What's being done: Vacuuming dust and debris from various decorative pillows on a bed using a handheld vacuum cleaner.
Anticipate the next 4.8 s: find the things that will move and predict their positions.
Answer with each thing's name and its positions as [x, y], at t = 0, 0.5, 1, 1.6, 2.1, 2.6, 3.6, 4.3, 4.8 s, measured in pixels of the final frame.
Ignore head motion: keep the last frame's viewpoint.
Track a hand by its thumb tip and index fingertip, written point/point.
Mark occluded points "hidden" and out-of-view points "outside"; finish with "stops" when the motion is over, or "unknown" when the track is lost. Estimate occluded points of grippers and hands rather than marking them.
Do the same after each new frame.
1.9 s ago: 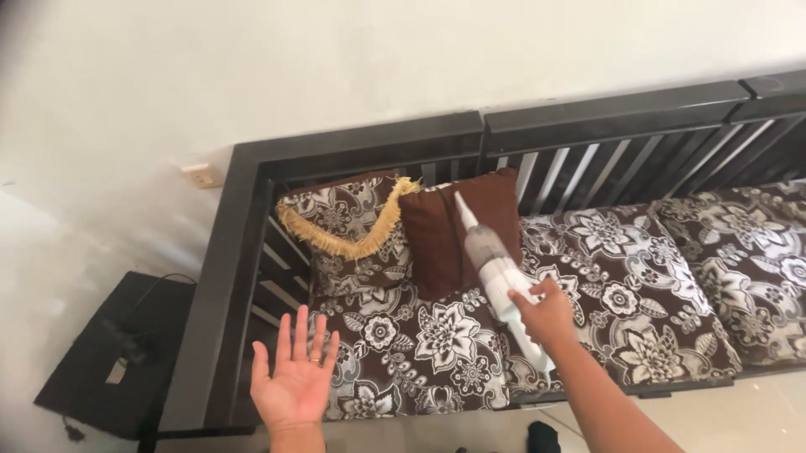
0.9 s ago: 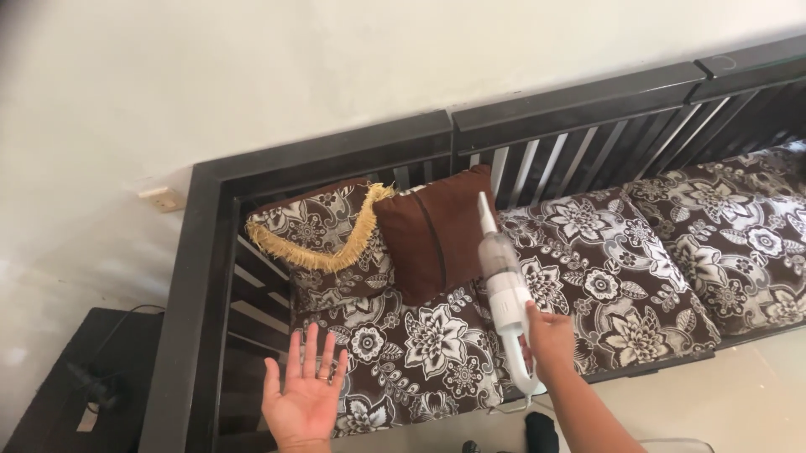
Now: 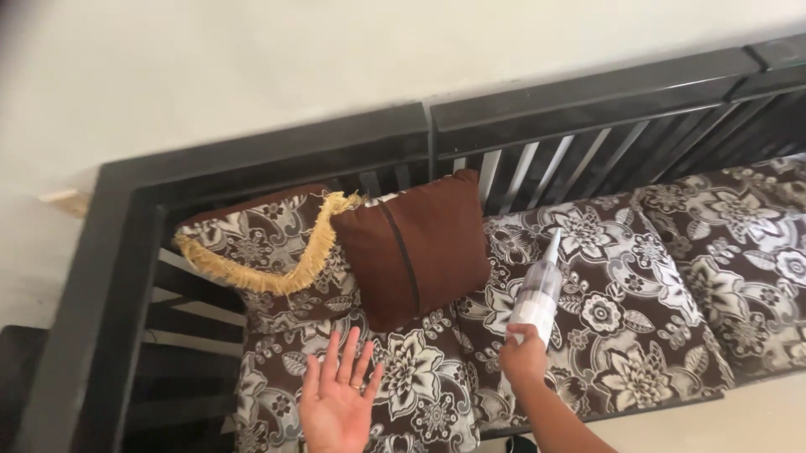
white handheld vacuum cleaner: [535, 306] [505, 292] [505, 308] stops
brown floral pillow with yellow fringe: [414, 252] [414, 252] [408, 244] [433, 237] [495, 217] [574, 145] [721, 260] outside outside
left hand: [308, 360]/[339, 335] [327, 326]/[347, 309] [365, 235]/[336, 238] [378, 239]/[365, 244] [481, 192]/[486, 172] [656, 162]/[523, 137] [565, 173]/[552, 170] [747, 137]/[704, 163] [779, 167]/[759, 184]
right hand: [510, 341]/[512, 332] [458, 309]/[462, 302] [461, 229]/[459, 212] [476, 225]/[468, 206] [486, 232]/[486, 187] [586, 237]/[604, 185] outside outside outside

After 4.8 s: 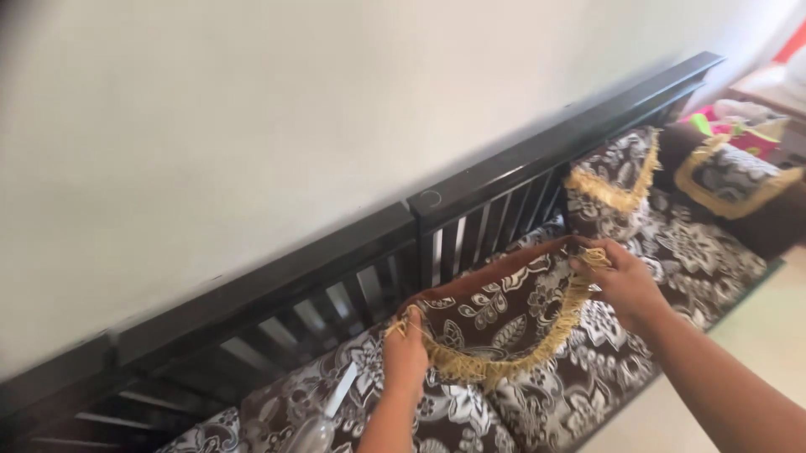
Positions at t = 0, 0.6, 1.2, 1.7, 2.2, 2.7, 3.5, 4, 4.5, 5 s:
brown floral pillow with yellow fringe: [501, 315] [483, 283] [487, 288] [488, 273] stops
left hand: [414, 307]/[420, 314] [435, 287]/[410, 284] [427, 310]/[419, 309] [304, 391]/[324, 363] outside outside outside outside outside outside
right hand: [573, 264]/[577, 252] [503, 279]/[497, 251] [490, 307]/[481, 279] [450, 322]/[448, 325] [403, 305]/[363, 314] [282, 442]/[239, 430] outside outside outside outside

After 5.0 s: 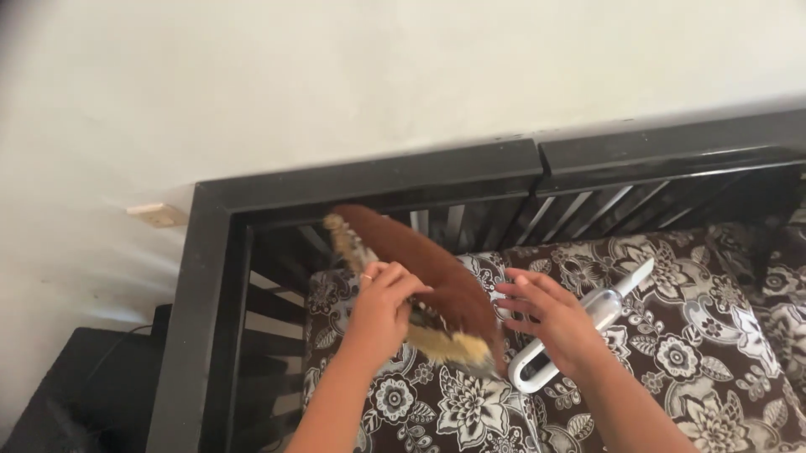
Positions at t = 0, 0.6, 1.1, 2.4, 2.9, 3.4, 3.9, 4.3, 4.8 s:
brown floral pillow with yellow fringe: [422, 292] [482, 303] [448, 280] [456, 280] [455, 278] [454, 280] [455, 278] [457, 277] [459, 283]
left hand: [404, 302]/[423, 290] [476, 284]/[484, 270] [421, 290]/[402, 239] [421, 296]/[399, 256] [421, 295]/[399, 257] [422, 296]/[399, 258] [422, 295]/[397, 257] [424, 295]/[402, 257] [435, 302]/[408, 250]
right hand: [523, 279]/[506, 274] [533, 294]/[541, 247] [461, 311]/[466, 295] [398, 364]/[391, 349] [405, 358]/[396, 345] [400, 362]/[398, 353] [397, 350]/[408, 354] [406, 351]/[414, 354] [481, 316]/[491, 316]

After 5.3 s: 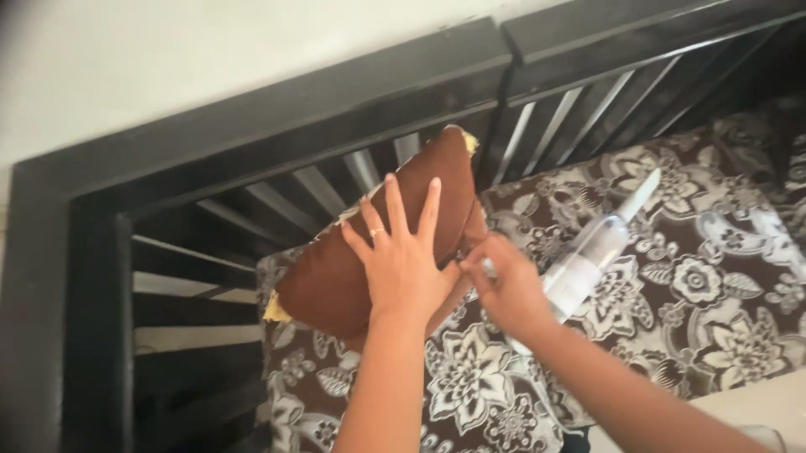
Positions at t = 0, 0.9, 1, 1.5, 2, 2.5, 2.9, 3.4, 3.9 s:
brown floral pillow with yellow fringe: [384, 252] [405, 272] [406, 274] [401, 288] [411, 287] [411, 293] [410, 301] [431, 300] [423, 273]
left hand: [462, 261]/[438, 173] [442, 284]/[431, 232] [442, 280]/[425, 233] [428, 246]/[422, 225] [472, 246]/[457, 240] [491, 259]/[475, 240] [490, 299]/[483, 302] [378, 298]/[351, 254] [343, 264]/[335, 239]
right hand: [466, 263]/[475, 259] [483, 225]/[481, 153] [468, 253]/[450, 169] [462, 222]/[442, 190] [473, 210]/[467, 204] [474, 222]/[466, 228] [460, 230]/[451, 223] [470, 247]/[438, 238] [454, 219]/[437, 196]

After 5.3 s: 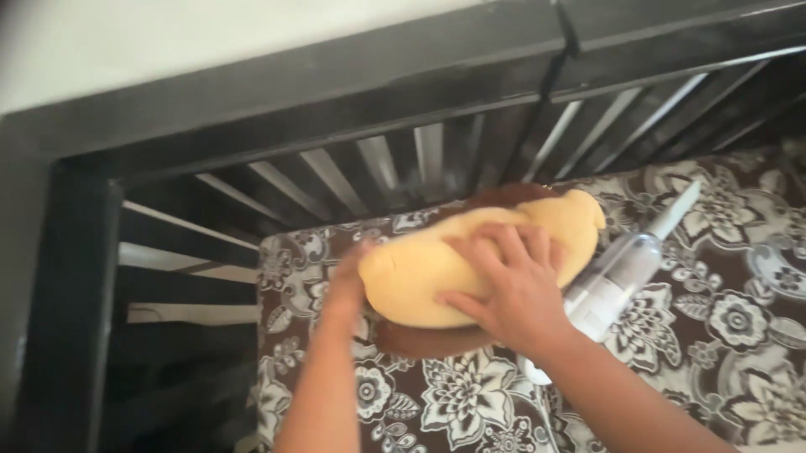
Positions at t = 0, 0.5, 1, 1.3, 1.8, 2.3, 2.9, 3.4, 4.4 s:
white handheld vacuum cleaner: [601, 302] [601, 302] [601, 302] [601, 302] [601, 302] [603, 286] [585, 295] [629, 323] hidden
brown floral pillow with yellow fringe: [466, 271] [473, 277] [455, 243] [448, 228] [454, 218] [437, 209] stops
left hand: [367, 249]/[381, 248] [405, 302]/[396, 272] [354, 215]/[334, 200] [459, 254]/[412, 185] [461, 248]/[415, 197] [443, 302]/[386, 273] [355, 347]/[342, 331] [317, 392]/[331, 353] outside
right hand: [442, 300]/[452, 242] [526, 209]/[537, 213] [540, 207]/[546, 167] [499, 215]/[546, 154] [575, 255]/[604, 233] [562, 299]/[563, 313] [541, 297]/[535, 301] [619, 294]/[587, 310] [664, 420]/outside

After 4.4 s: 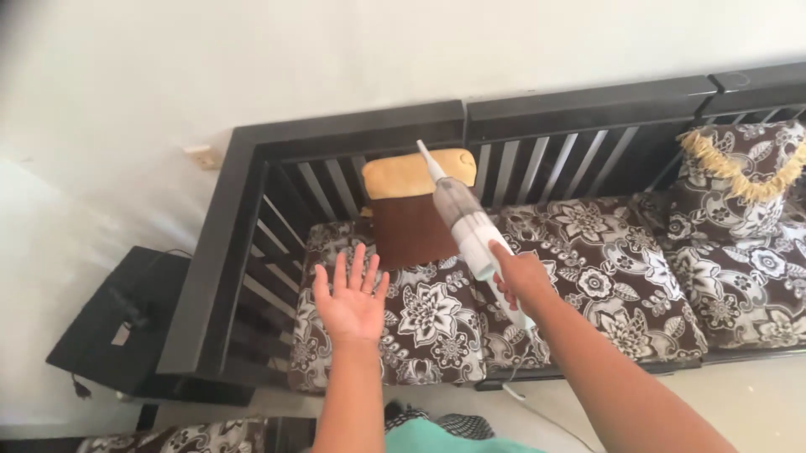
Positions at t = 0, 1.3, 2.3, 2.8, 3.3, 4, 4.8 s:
white handheld vacuum cleaner: [476, 238] [400, 211] [404, 195] [435, 204] [418, 215] [396, 252] [387, 250]
left hand: [318, 266]/[343, 250] [260, 232]/[295, 221] [274, 225]/[306, 214] [283, 224]/[315, 213] [251, 239]/[285, 225] [256, 247]/[292, 232] [264, 250]/[298, 236]
right hand: [492, 243]/[499, 280] [461, 248]/[483, 260] [439, 242]/[461, 246] [471, 248]/[491, 257] [465, 261]/[485, 267] [455, 298]/[477, 297] [441, 291]/[462, 288]

